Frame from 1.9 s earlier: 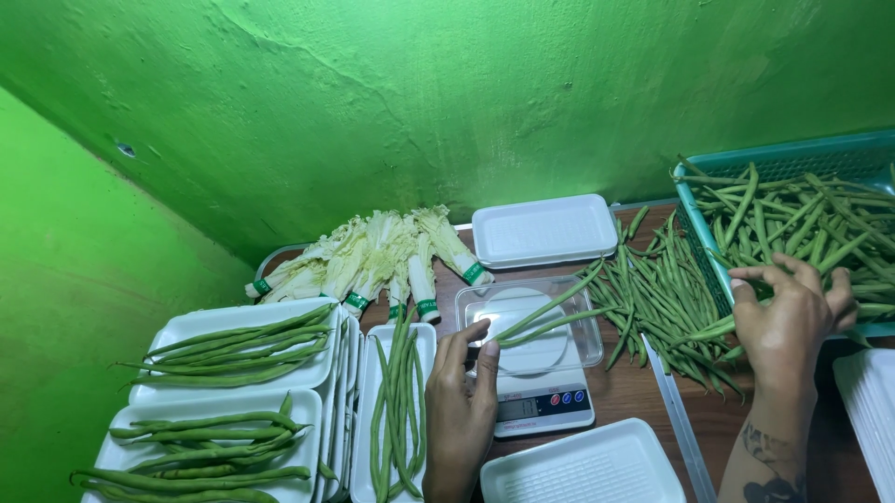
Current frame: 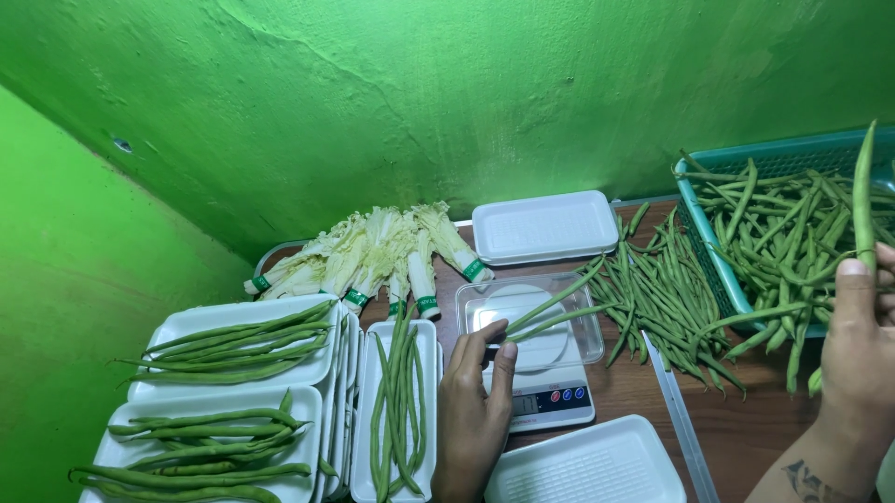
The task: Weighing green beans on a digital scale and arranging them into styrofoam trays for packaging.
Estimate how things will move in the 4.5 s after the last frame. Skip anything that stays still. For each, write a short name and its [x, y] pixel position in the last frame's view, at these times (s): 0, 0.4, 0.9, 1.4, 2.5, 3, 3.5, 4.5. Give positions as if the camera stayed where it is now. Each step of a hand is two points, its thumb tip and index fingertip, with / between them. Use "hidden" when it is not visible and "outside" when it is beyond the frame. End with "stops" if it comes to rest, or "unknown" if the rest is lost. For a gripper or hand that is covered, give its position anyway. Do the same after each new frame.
long green bean: [863, 217] [684, 264] [576, 302] [601, 322] [532, 361] [568, 354] [580, 327] [551, 309]
short curved green bean: hidden [670, 328] [573, 381] [570, 358] hidden [543, 354] stops
left hand: [508, 346]/[507, 322] [562, 362]/[553, 320] [560, 361]/[574, 367] [559, 363]/[582, 358] [489, 336]/[493, 316] [557, 371]/[572, 363] [490, 351]/[501, 330] [494, 349]/[481, 327]
right hand: [853, 261]/[870, 248] [691, 314]/[694, 284] [571, 340]/[564, 311] [591, 345]/[586, 338] [542, 354]/[539, 356] [600, 318]/[588, 310] [678, 341]/[672, 305] [803, 288]/[803, 272]

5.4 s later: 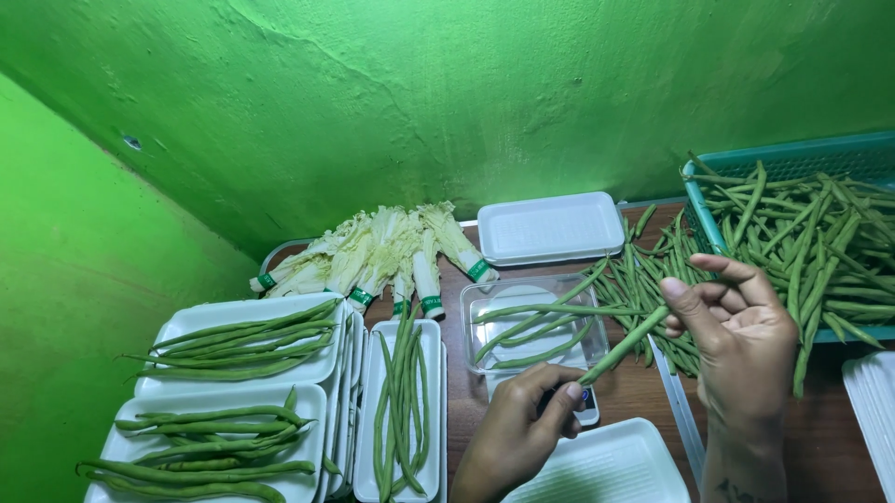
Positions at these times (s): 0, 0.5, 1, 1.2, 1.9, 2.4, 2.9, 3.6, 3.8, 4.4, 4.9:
green bean: [625, 345] [549, 336] [550, 333] [550, 333] [550, 333] [550, 333] hidden hidden hidden hidden hidden
handful of green beans: hidden hidden hidden hidden [858, 247] [810, 301] [752, 366] [557, 394] [568, 388] [556, 385] [525, 399]
long pale green bean: hidden hidden hidden hidden hidden hidden hidden [584, 387] [597, 356] [702, 331] [647, 305]
left hand: [578, 386]/[591, 380] [491, 338]/[493, 311] [494, 336]/[489, 304] [500, 336]/[497, 306] [503, 338]/[500, 309] [510, 339]/[510, 311] [549, 364]/[543, 318] [581, 364]/[601, 357] [600, 378]/[615, 364] [591, 397]/[607, 383] [549, 350]/[556, 350]
right hand: [662, 288]/[686, 263] [603, 357]/[587, 351] [672, 288]/[676, 263] [754, 291]/[771, 266] [889, 263]/outside unknown

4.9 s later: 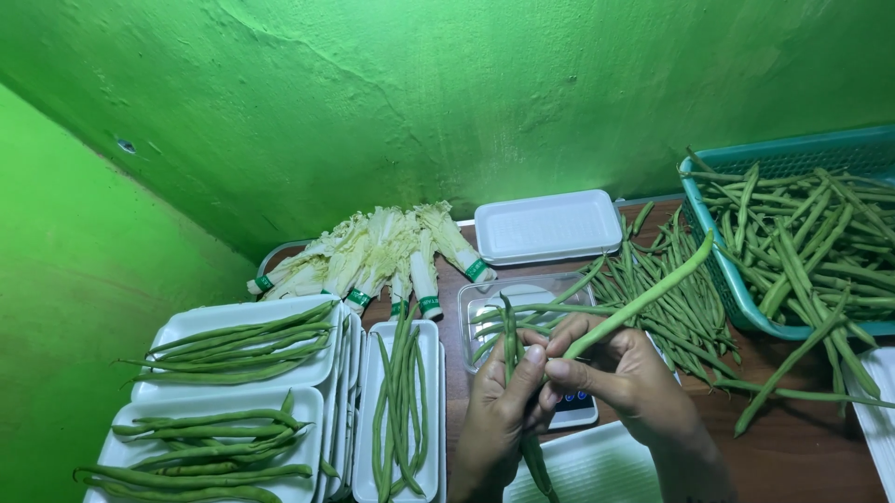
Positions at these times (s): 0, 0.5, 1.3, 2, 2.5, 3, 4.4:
handful of green beans: [517, 398] [496, 417] [510, 382] [528, 407] [489, 371] [517, 376] [514, 402]
long pale green bean: [636, 303] [607, 294] [552, 300] [552, 300] [552, 300] [552, 300] hidden
green bean: hidden hidden hidden [617, 317] [568, 344] [566, 383] [553, 311]
left hand: [541, 349]/[548, 349] [467, 331]/[488, 325] [505, 343]/[523, 322] [547, 362]/[555, 349] [531, 353]/[538, 343] [556, 355]/[575, 351] [505, 345]/[518, 329]
right hand: [552, 369]/[553, 359] [731, 271]/[724, 265] [657, 272]/[670, 242] [660, 285]/[646, 282] [605, 343]/[591, 316] [569, 358]/[557, 348] [616, 305]/[606, 274]

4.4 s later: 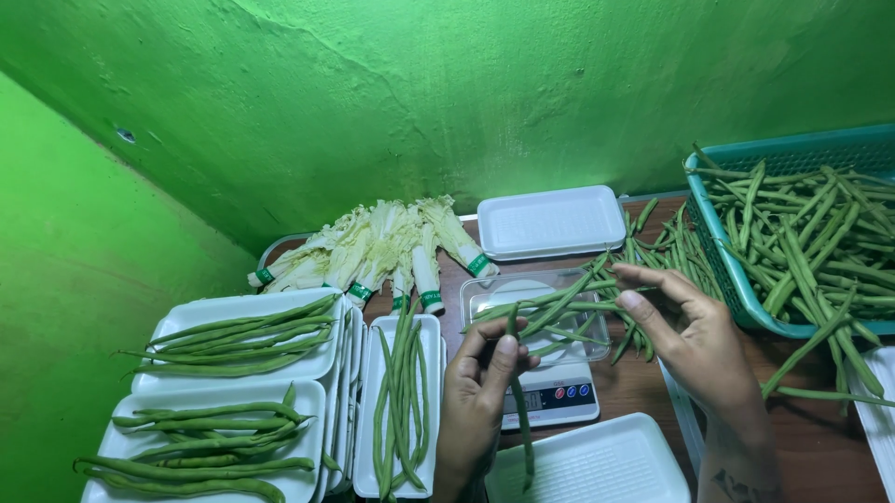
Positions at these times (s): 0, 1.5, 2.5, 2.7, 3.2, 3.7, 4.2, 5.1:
handful of green beans: [519, 398] [526, 339] [547, 334] hidden hidden hidden hidden hidden
white styrofoam tray: [551, 221] [551, 221] [551, 221] [553, 221] [555, 215] [469, 264] [477, 331] [544, 407]
portion of green beans: hidden hidden [541, 324] [541, 324] [541, 324] [541, 324] [551, 333] [569, 349]
left hand: [510, 341]/[522, 325] [449, 333]/[429, 301] [452, 341]/[447, 308] [450, 341]/[444, 308] [446, 341]/[443, 308] [466, 330]/[433, 297] [428, 335]/[413, 304] [506, 352]/[510, 310]
right hand: [622, 302]/[612, 271] [609, 383]/[590, 376] [669, 266]/[667, 248] [629, 221]/[634, 210] [629, 215]/[630, 208] [590, 263]/[590, 241] [568, 335]/[533, 301] [596, 325]/[576, 349]

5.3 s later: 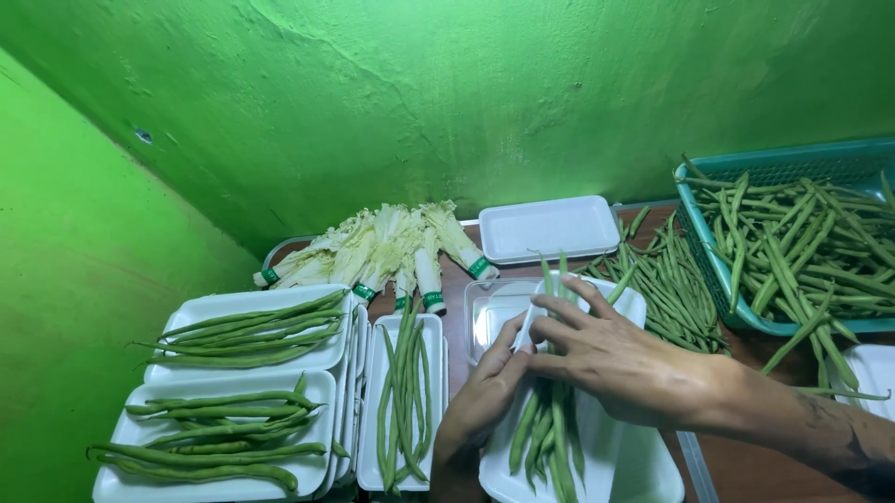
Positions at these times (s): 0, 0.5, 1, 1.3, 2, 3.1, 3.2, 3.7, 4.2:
white styrofoam tray: [566, 394] [553, 352] [553, 347] [552, 352] [564, 358] [397, 395] stops
portion of green beans: [552, 384] [541, 336] [544, 332] [547, 336] [558, 347] [405, 377] stops
left hand: [530, 342]/[540, 306] [525, 328]/[512, 295] [522, 322]/[492, 285] [521, 324]/[499, 290] [516, 329]/[493, 287] [344, 383]/[331, 337] [348, 380]/[335, 334] [427, 353]/[415, 309] [466, 343]/[454, 301]
right hand: [605, 359]/[531, 365] [547, 344]/[543, 307] [579, 322]/[583, 284] [568, 333]/[568, 308] [614, 333]/[613, 288] [427, 387]/[432, 334] [427, 390]/[435, 338] [542, 397]/[530, 377] [773, 365]/[809, 400]

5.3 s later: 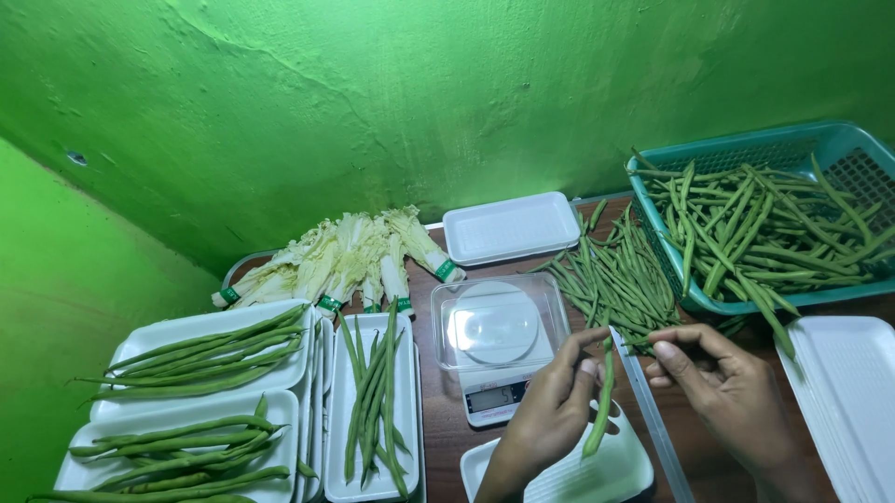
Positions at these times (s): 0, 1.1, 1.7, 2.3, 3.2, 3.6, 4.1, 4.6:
stack of white styrofoam trays: [847, 398] hidden [502, 220] stops
slender green bean: [606, 395] [617, 363] [617, 363] [623, 370] [555, 352] [580, 301] [569, 299] [550, 342]
left hand: [597, 360]/[613, 331] [504, 340]/[520, 316] [471, 339]/[483, 313] [489, 342]/[497, 314] [562, 365]/[577, 350] [550, 374]/[569, 351] [496, 353]/[509, 333] [577, 427]/[588, 410]

